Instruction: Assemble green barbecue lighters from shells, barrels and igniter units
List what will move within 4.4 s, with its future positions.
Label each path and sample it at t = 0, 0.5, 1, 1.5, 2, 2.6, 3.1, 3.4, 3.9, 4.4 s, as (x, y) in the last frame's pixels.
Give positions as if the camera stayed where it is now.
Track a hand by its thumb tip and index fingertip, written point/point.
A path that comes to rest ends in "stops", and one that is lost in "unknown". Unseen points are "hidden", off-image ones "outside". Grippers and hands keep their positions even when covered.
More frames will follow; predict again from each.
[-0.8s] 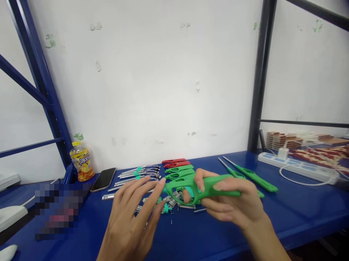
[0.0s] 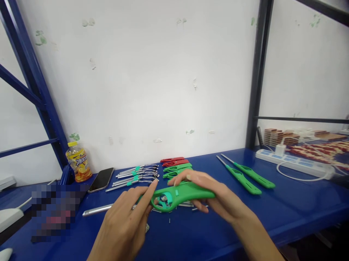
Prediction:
green barbecue lighter with metal barrel: (170, 197) (162, 200) (156, 213) (149, 209) (149, 210) (150, 212) (153, 208) stops
tiny metal screw: (170, 220) (170, 220) (170, 220) hidden hidden (178, 184) (175, 188) (175, 188) (176, 186) hidden
left hand: (146, 202)/(159, 181) (162, 209)/(161, 183) (154, 218)/(161, 200) (146, 214)/(157, 200) (145, 215)/(156, 199) (149, 214)/(157, 198) (154, 211)/(160, 196) stops
right hand: (187, 173)/(175, 185) (181, 189)/(182, 190) (182, 180)/(184, 190) (173, 225)/(169, 222) (180, 204)/(180, 211) (179, 182)/(178, 187) (174, 185)/(175, 191) (175, 184)/(175, 190) (178, 183)/(176, 192) (180, 202)/(175, 190)

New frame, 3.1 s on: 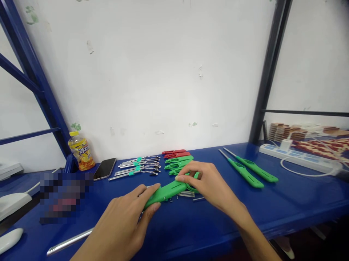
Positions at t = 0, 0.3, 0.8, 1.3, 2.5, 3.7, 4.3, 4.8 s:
right hand: (176, 176)/(177, 181) (177, 175)/(177, 181) (180, 174)/(177, 182) (181, 192)/(177, 181) (182, 187)/(177, 177) (183, 186)/(183, 179) (188, 185)/(183, 180) (189, 185)/(184, 181)

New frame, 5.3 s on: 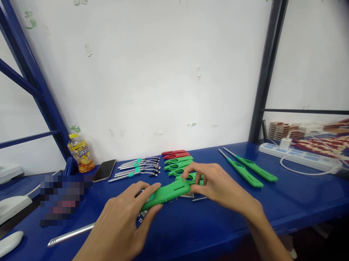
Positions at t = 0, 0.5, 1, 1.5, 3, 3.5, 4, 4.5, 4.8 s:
green barbecue lighter with metal barrel: (156, 198) (156, 196) (156, 205) (156, 207) (160, 204) stops
small screwdriver with red and blue handle: (202, 199) (202, 199) (202, 199) (215, 197) (204, 176) (202, 179) (200, 179) stops
left hand: (157, 201)/(163, 185) (157, 200)/(161, 183) (155, 208)/(161, 193) (157, 212)/(164, 197) (158, 209)/(167, 193) (159, 208)/(169, 191) (157, 206)/(168, 190) stops
right hand: (187, 187)/(184, 182) (188, 183)/(193, 187) (228, 197)/(221, 191) (227, 198)/(226, 198) (212, 171)/(198, 164) (206, 174)/(196, 169) (204, 172)/(192, 168) (205, 172)/(193, 166) (205, 171)/(190, 160)

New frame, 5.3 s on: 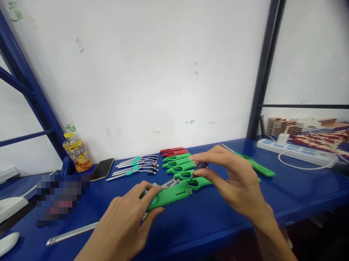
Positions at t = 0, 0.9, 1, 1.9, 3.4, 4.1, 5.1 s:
green barbecue lighter with metal barrel: (158, 199) (158, 199) (158, 199) (157, 198) (158, 198) (156, 197) (153, 192)
small screwdriver with red and blue handle: (195, 174) (196, 174) (195, 174) (196, 172) (195, 170) (196, 170) (199, 165)
left hand: (155, 204)/(165, 188) (155, 204)/(164, 188) (155, 203)/(164, 188) (156, 202)/(164, 187) (154, 202)/(163, 187) (152, 201)/(161, 187) (152, 195)/(156, 182)
right hand: (196, 168)/(189, 159) (198, 171)/(187, 164) (202, 167)/(184, 156) (199, 167)/(190, 161) (190, 172)/(186, 167) (188, 174)/(193, 169) (196, 160)/(207, 163)

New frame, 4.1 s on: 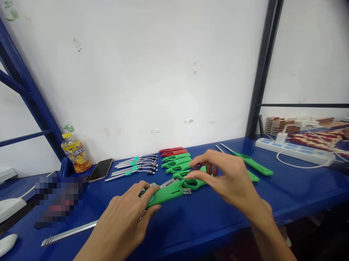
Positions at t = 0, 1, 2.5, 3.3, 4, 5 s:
green barbecue lighter with metal barrel: (155, 197) (151, 192) (162, 198) (163, 203) (145, 201) (178, 157)
small screwdriver with red and blue handle: (194, 170) (198, 165) (185, 213) stops
left hand: (152, 201)/(160, 187) (151, 195)/(156, 182) (154, 202)/(165, 189) (160, 205)/(166, 198) (144, 197)/(160, 189) (139, 194)/(153, 188)
right hand: (187, 174)/(192, 169) (195, 160)/(206, 163) (176, 192)/(172, 185) (174, 192)/(176, 200) (173, 203)/(164, 193) (193, 160)/(197, 161)

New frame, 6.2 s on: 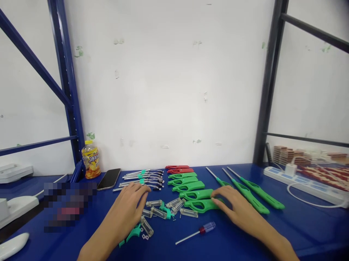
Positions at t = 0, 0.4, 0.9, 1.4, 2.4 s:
green lighter shell half: (204, 205) (208, 207) (196, 201) (179, 188) (217, 205)
green lighter shell half with ribbed interior: hidden (209, 209) (197, 204) (178, 190) (175, 194)
left hand: (147, 192)/(152, 193) (148, 192)/(153, 194) (163, 198)/(167, 184) (152, 186)/(154, 184) (150, 185)/(152, 178)
right hand: (214, 199)/(211, 199) (214, 210)/(212, 203) (206, 208)/(201, 194) (185, 189)/(180, 181) (224, 210)/(218, 201)

